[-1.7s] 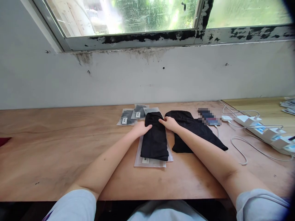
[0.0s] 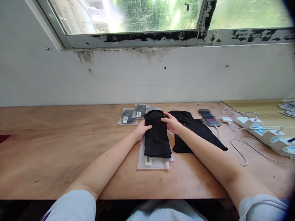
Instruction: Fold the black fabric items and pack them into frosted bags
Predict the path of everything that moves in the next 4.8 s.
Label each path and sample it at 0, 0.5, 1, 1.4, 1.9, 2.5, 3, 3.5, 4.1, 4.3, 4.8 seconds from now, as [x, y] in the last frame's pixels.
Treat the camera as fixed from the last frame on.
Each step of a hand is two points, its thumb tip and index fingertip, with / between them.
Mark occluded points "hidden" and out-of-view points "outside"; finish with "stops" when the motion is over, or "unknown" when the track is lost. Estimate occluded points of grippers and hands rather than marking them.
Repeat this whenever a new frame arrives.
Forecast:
black fabric balaclava: [157, 135] [156, 137] [158, 139] [162, 138] [161, 130] [159, 128] [155, 126] [159, 130] [162, 129] [171, 124] [177, 120]
frosted bag with label: [153, 161] [153, 161] [153, 161] [153, 161] [153, 161] [153, 161] [153, 161] [153, 161] [153, 161] [153, 161] [157, 147]
left hand: [154, 127]/[153, 120] [155, 130]/[154, 124] [154, 128]/[153, 129] [158, 131]/[160, 125] [167, 144]/[168, 135] [158, 132]/[156, 124] [150, 126]/[153, 120] [159, 134]/[157, 123] [160, 132]/[158, 120] [161, 135]/[159, 121] [164, 140]/[160, 136]
right hand: [161, 120]/[162, 115] [162, 130]/[161, 123] [167, 130]/[164, 128] [164, 124]/[165, 125] [164, 124]/[164, 122] [163, 127]/[161, 120] [150, 144]/[148, 130] [160, 128]/[160, 130] [162, 125]/[165, 125] [173, 120]/[175, 119] [172, 119]/[172, 114]

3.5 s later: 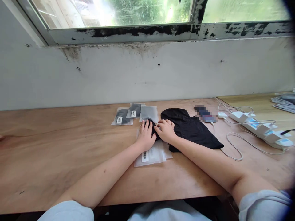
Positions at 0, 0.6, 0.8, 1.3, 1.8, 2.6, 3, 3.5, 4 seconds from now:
black fabric balaclava: [154, 129] [157, 128] [166, 123] [172, 118] [171, 119] [171, 119] [166, 121] [162, 134] [165, 138]
frosted bag with label: [151, 152] [151, 152] [151, 152] [150, 149] [148, 146] [143, 142] [143, 140] [146, 141] [148, 142]
left hand: [154, 134]/[152, 122] [155, 132]/[152, 119] [156, 134]/[154, 120] [160, 139]/[156, 136] [161, 142]/[155, 135] [155, 139]/[153, 138] [153, 138]/[153, 140] [153, 132]/[157, 129] [151, 128]/[152, 133]
right hand: [155, 127]/[155, 129] [157, 123]/[160, 124] [168, 118]/[170, 117] [167, 118]/[168, 112] [170, 117]/[176, 116] [169, 121]/[170, 118] [165, 117]/[163, 117] [159, 130]/[157, 129] [160, 134]/[156, 132]

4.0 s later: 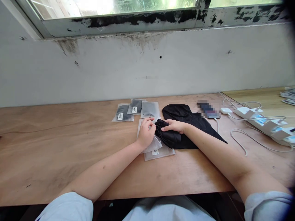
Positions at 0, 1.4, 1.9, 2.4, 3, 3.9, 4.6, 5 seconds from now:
black fabric balaclava: [167, 134] [160, 141] [157, 137] [157, 134] [156, 135] [150, 135] [145, 141] [146, 141]
left hand: [153, 125]/[153, 130] [156, 130]/[155, 135] [161, 132]/[162, 124] [162, 135]/[162, 121] [162, 133]/[159, 119] [161, 132]/[158, 123] [157, 137]/[157, 128] [158, 136]/[158, 127]
right hand: [162, 130]/[158, 128] [155, 136]/[153, 133] [156, 135]/[155, 132] [159, 132]/[157, 129] [156, 129]/[156, 128] [164, 137]/[159, 134] [161, 129]/[161, 129] [164, 128]/[165, 128]

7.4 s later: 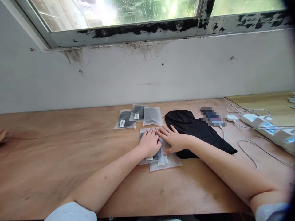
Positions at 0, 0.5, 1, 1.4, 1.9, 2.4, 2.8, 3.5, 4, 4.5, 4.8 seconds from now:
black fabric balaclava: [150, 146] [149, 148] [145, 150] hidden [154, 100] [159, 113] stops
black fabric balaclava: [197, 131] [197, 131] [197, 131] [197, 131] [197, 131] [197, 131] [197, 131] [196, 132] [191, 139] [197, 142] [190, 146]
frosted bag with label: [153, 145] [152, 148] [146, 152] hidden [148, 104] [157, 115] [160, 115] stops
left hand: [160, 141]/[160, 132] [160, 141]/[160, 132] [145, 125]/[149, 125] [141, 125]/[146, 124] [141, 126]/[146, 126] [143, 127]/[147, 127] [143, 127]/[147, 128] [143, 127]/[147, 124] [143, 126]/[147, 124] [143, 126]/[147, 124] [152, 126]/[157, 124]
right hand: [164, 155]/[156, 131] [164, 159]/[158, 135] [153, 161]/[147, 146] [161, 128]/[160, 132] [167, 105]/[163, 100] [161, 120]/[162, 112] [161, 119]/[166, 111] [166, 119]/[168, 110] [175, 122]/[174, 118] [186, 120]/[180, 117] [170, 116]/[167, 112]

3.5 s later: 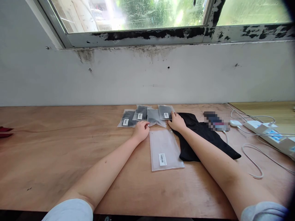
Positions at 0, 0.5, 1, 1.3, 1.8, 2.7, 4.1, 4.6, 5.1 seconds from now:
black fabric balaclava: [199, 134] [194, 141] [200, 144] [195, 146] [180, 148] [174, 143] [160, 141] [159, 140] [168, 137]
left hand: [146, 126]/[150, 124] [146, 126]/[150, 124] [147, 126]/[150, 124] [156, 125]/[161, 124] [159, 130]/[159, 125] [152, 126]/[154, 120] [187, 169]/[184, 159] [185, 158]/[180, 157] [183, 158]/[177, 164]
right hand: [169, 120]/[172, 112] [178, 123]/[177, 120] [189, 122]/[184, 119] [174, 116]/[171, 112] [177, 129]/[173, 122] [186, 118]/[190, 115] [172, 133]/[171, 127] [166, 124]/[169, 121] [175, 115]/[179, 112]

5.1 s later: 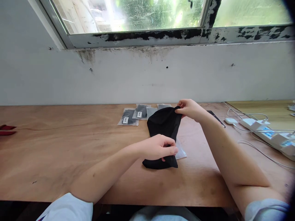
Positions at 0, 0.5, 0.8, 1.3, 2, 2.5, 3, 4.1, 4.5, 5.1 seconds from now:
black fabric balaclava: [164, 130] [158, 142] [158, 141] [163, 133] [163, 132] [164, 128] [165, 130] [163, 134] [164, 135] [164, 131]
left hand: [178, 151]/[173, 157] [152, 142]/[142, 147] [152, 138]/[143, 140] [158, 134]/[162, 127] [158, 137]/[162, 134] [152, 137]/[157, 130] [161, 135]/[162, 133] [162, 141]/[163, 142] [164, 142]/[166, 130] [163, 141]/[166, 133]
right hand: [172, 113]/[177, 109] [164, 117]/[168, 121] [161, 121]/[162, 120] [173, 108]/[172, 104] [176, 113]/[173, 109] [179, 111]/[177, 107] [170, 121]/[168, 118] [167, 125]/[169, 127] [165, 129]/[170, 129] [168, 124]/[169, 123]

